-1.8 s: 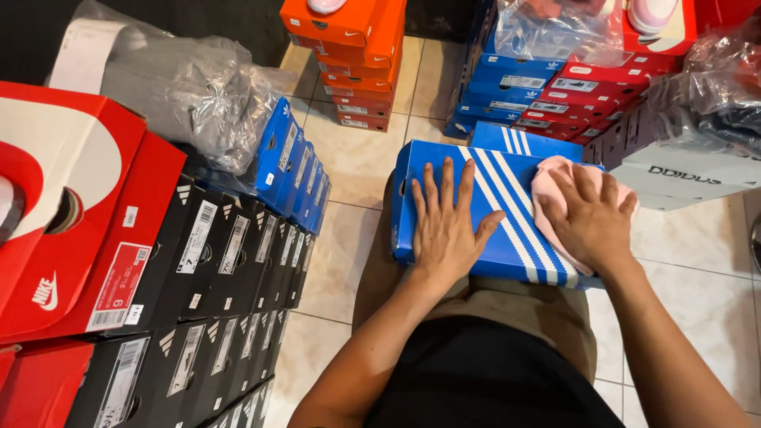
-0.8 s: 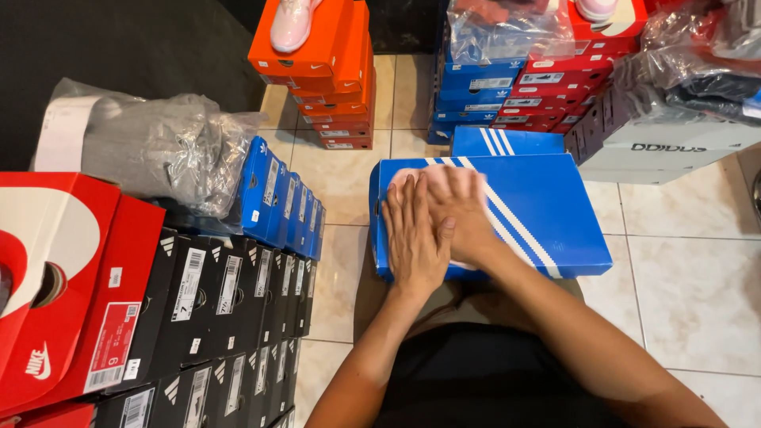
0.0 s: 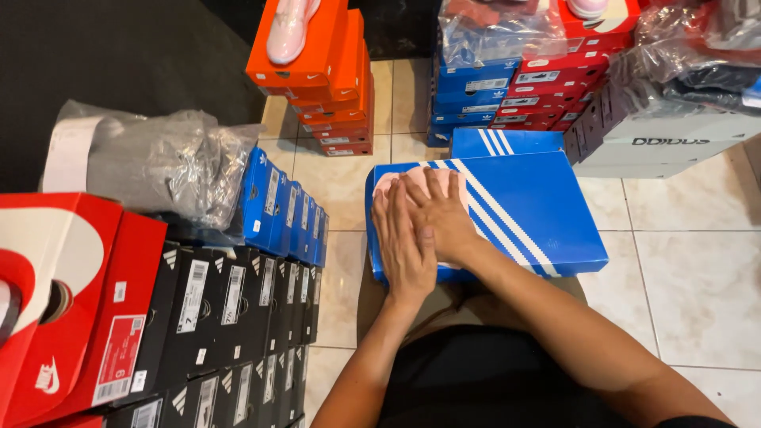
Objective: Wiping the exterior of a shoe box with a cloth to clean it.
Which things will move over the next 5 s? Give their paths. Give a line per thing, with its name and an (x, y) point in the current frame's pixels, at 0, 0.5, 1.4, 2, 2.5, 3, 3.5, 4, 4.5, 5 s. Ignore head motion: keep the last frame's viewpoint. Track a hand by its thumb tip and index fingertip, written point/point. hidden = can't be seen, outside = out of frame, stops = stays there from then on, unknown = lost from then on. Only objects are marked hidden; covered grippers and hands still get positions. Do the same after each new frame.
pink cloth: (423, 202) (533, 193) (496, 158) (427, 176) (549, 195) (443, 215) (536, 238) (426, 245) (535, 206) (483, 201)
left hand: (430, 226)/(402, 183) (485, 240)/(456, 201) (500, 273)/(481, 211) (496, 270)/(475, 219) (452, 217)/(440, 189) (437, 179)/(417, 158) (457, 168)/(450, 152) (459, 166)/(451, 158) (460, 160)/(444, 147) (485, 209)/(452, 163)
right hand: (404, 231)/(390, 193) (495, 193)/(497, 168) (527, 155)/(468, 163) (404, 173)/(407, 159) (516, 193)/(526, 166) (412, 227)/(408, 196) (528, 277)/(495, 226) (423, 284)/(394, 248) (500, 215)/(504, 180) (457, 214)/(446, 184)

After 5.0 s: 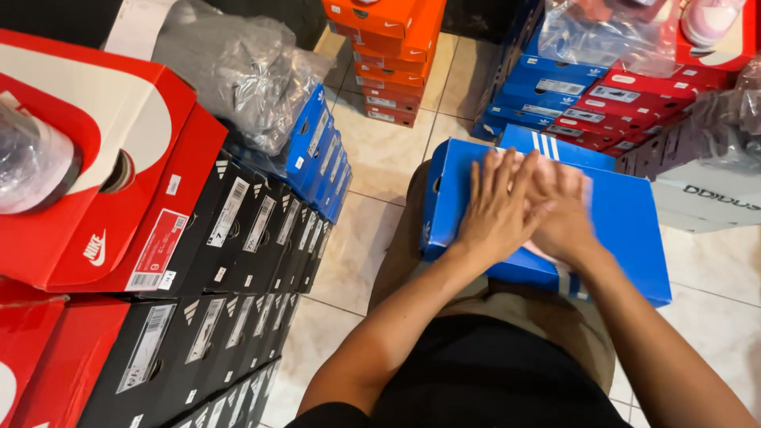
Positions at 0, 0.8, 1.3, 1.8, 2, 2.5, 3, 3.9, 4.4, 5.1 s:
blue shoe box with white stripes: (547, 221) (547, 217) (526, 207) (534, 203) (534, 206) (530, 205) (547, 208) (563, 219) (558, 212) (546, 208)
pink cloth: (545, 200) (495, 191) (531, 133) (417, 213) (414, 207) (476, 155) (575, 167) (579, 198) (659, 216) (473, 222)
left hand: (555, 207)/(534, 152) (512, 199)/(481, 154) (578, 248)/(570, 200) (573, 263)/(555, 213) (575, 266)/(562, 205) (565, 269)/(562, 213) (541, 200)/(519, 169) (523, 136)/(512, 111) (536, 168)/(520, 135) (518, 161)/(513, 135)
right hand: (515, 205)/(509, 173) (465, 208)/(457, 170) (530, 121)/(515, 113) (395, 224)/(429, 212) (390, 223)/(429, 211) (440, 130)/(457, 152) (567, 145)/(565, 148) (569, 189)/(564, 166) (670, 201)/(661, 204) (477, 243)/(483, 205)

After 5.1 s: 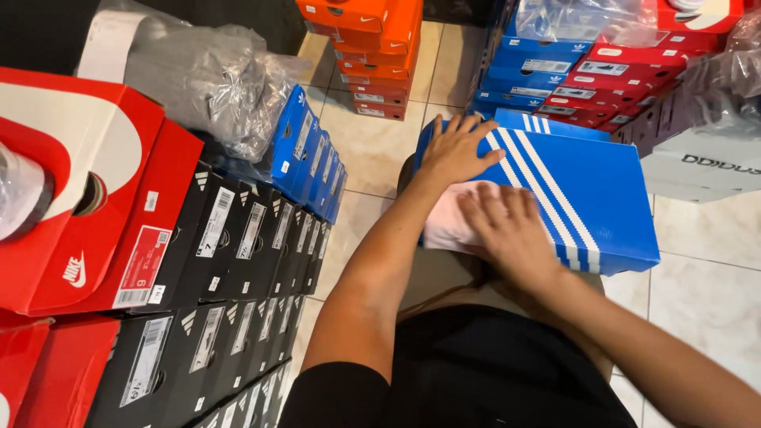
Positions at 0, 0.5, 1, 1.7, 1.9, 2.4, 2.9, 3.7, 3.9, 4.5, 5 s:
blue shoe box with white stripes: (535, 196) (538, 195) (532, 199) (529, 195) (535, 195) (530, 192) (536, 193) (531, 192) (530, 193) (522, 187) (522, 185)
pink cloth: (461, 216) (478, 222) (583, 183) (467, 174) (510, 179) (561, 173) (494, 183) (481, 168) (457, 173) (552, 145) (448, 130)
left hand: (503, 151)/(497, 124) (505, 133)/(495, 127) (532, 165)/(502, 131) (474, 142)/(458, 109) (489, 146)/(471, 115) (480, 140)/(466, 113) (493, 157)/(485, 122) (464, 138)/(460, 116) (450, 140)/(449, 119) (545, 215)/(543, 175) (541, 214)/(534, 186)
right hand: (467, 238)/(469, 198) (483, 233)/(478, 192) (587, 182)/(602, 159) (449, 181)/(447, 147) (475, 180)/(479, 156) (536, 169)/(560, 142) (473, 186)/(474, 158) (459, 165)/(467, 132) (438, 177)/(433, 140) (547, 126)/(548, 120) (415, 110)/(445, 145)

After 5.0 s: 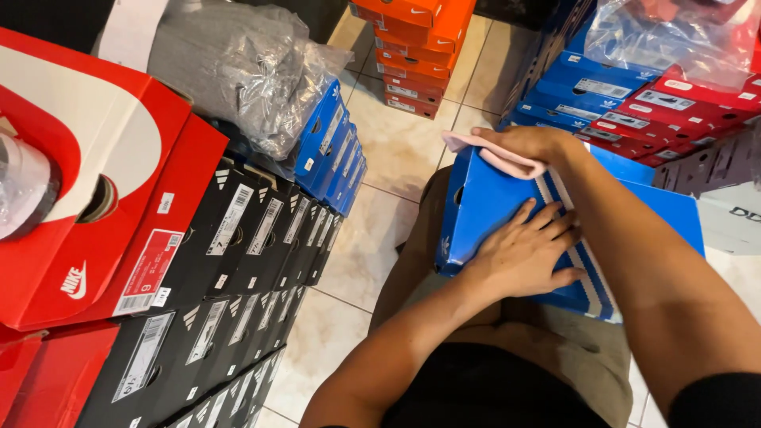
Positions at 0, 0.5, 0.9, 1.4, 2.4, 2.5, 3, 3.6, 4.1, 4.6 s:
blue shoe box with white stripes: (571, 232) (568, 234) (575, 242) (569, 230) (574, 229) (578, 231) (557, 222) (565, 229) (564, 225) (548, 224)
pink cloth: (497, 156) (624, 198) (511, 256) (619, 298) outside outside (671, 376) (663, 371) (709, 254) (654, 225)
left hand: (589, 270)/(583, 233) (563, 200)/(543, 172) (568, 165)/(547, 142) (563, 186)/(550, 146) (559, 185)/(547, 148) (554, 178)/(538, 145) (532, 160)/(511, 130) (542, 161)/(515, 132) (536, 172)/(520, 145) (605, 294)/(596, 242)
right hand: (465, 130)/(489, 169) (620, 179)/(624, 161) (483, 259)/(487, 218) (582, 308)/(613, 270) outside (760, 296)/(744, 310) (674, 370)/(669, 335) (668, 355)/(655, 318) (697, 264)/(667, 236) (625, 233)/(615, 190)

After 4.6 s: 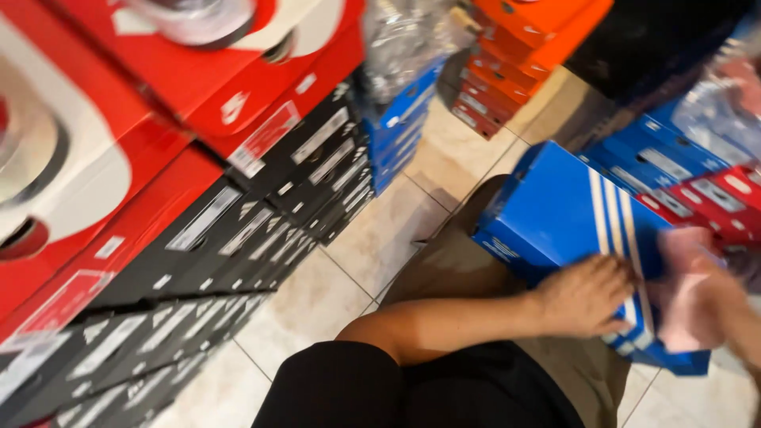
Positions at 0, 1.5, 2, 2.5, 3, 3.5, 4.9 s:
blue shoe box with white stripes: (594, 252) (581, 269) (590, 249) (625, 257) (628, 263) (639, 268) (653, 277)
pink cloth: (686, 289) (509, 198) (670, 255) (612, 216) (680, 278) (582, 212) (645, 242)
left hand: (628, 329)/(634, 280) (612, 298)/(632, 294) (640, 267)/(622, 260) (591, 179)/(551, 155) (577, 200)/(546, 177) (596, 208)/(544, 176) (609, 207)/(565, 173)
right hand: (655, 288)/(660, 247) (504, 173)/(518, 179) (672, 245)/(684, 230) (602, 203)/(618, 193) (669, 262)/(695, 258) (574, 206)/(579, 187) (636, 226)/(662, 224)

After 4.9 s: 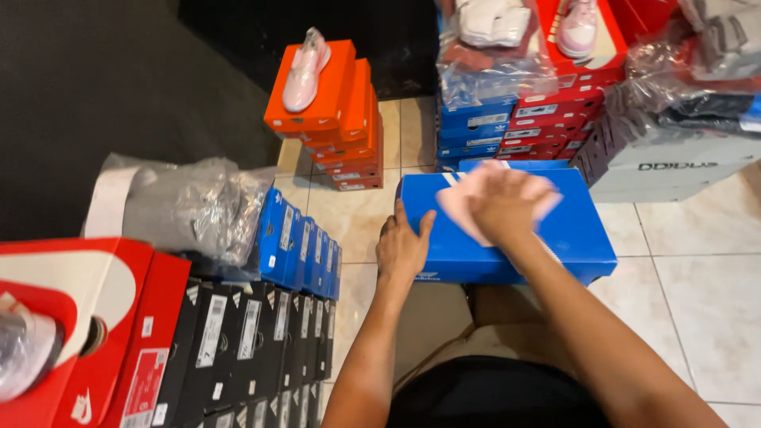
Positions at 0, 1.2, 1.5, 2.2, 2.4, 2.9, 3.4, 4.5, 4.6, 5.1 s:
pink cloth: (490, 200) (442, 217) (531, 199) (443, 224) (510, 224) (496, 203) (504, 232) (501, 181) (503, 175) (451, 181)
left hand: (430, 210)/(397, 204) (428, 214)/(397, 205) (431, 211)/(397, 204) (433, 218)/(398, 195) (440, 218)/(414, 202) (442, 190)/(427, 182) (442, 192)/(418, 184) (424, 174)/(421, 177) (426, 172)/(421, 177) (420, 172)/(418, 180)
right hand: (472, 197)/(490, 178) (427, 220)/(423, 200) (510, 198)/(520, 176) (422, 230)/(417, 212) (493, 223)/(489, 203) (473, 197)/(492, 176) (492, 234)/(481, 217) (492, 165)/(501, 170) (488, 158)/(494, 168) (446, 167)/(454, 170)

